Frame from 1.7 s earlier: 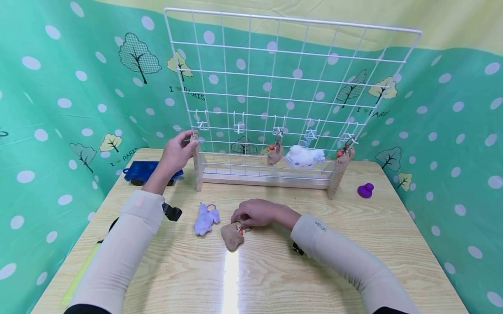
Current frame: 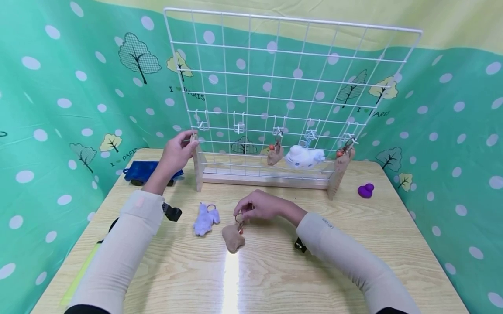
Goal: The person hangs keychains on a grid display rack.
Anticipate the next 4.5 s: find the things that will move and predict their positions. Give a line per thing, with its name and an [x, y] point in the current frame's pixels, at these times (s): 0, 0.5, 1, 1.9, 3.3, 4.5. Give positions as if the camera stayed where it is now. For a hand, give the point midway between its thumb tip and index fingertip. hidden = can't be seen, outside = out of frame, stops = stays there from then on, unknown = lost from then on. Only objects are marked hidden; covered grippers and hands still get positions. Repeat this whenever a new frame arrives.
brown plush keychain: [233, 237] [238, 211] [236, 189] [232, 162] [237, 153] [236, 153]
right hand: [235, 219] [235, 200] [234, 176] [233, 143] [236, 146] [207, 202]

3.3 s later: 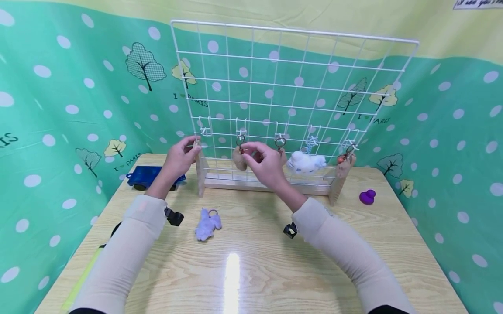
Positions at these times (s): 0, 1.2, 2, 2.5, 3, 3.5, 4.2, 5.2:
lavender plush keychain: [207, 225] [207, 225] [207, 225] [207, 225] [207, 224] [207, 225] [213, 217] [206, 182]
right hand: [239, 151] [210, 207] [207, 213] [207, 213] [211, 214] [215, 214] [213, 200] [201, 166]

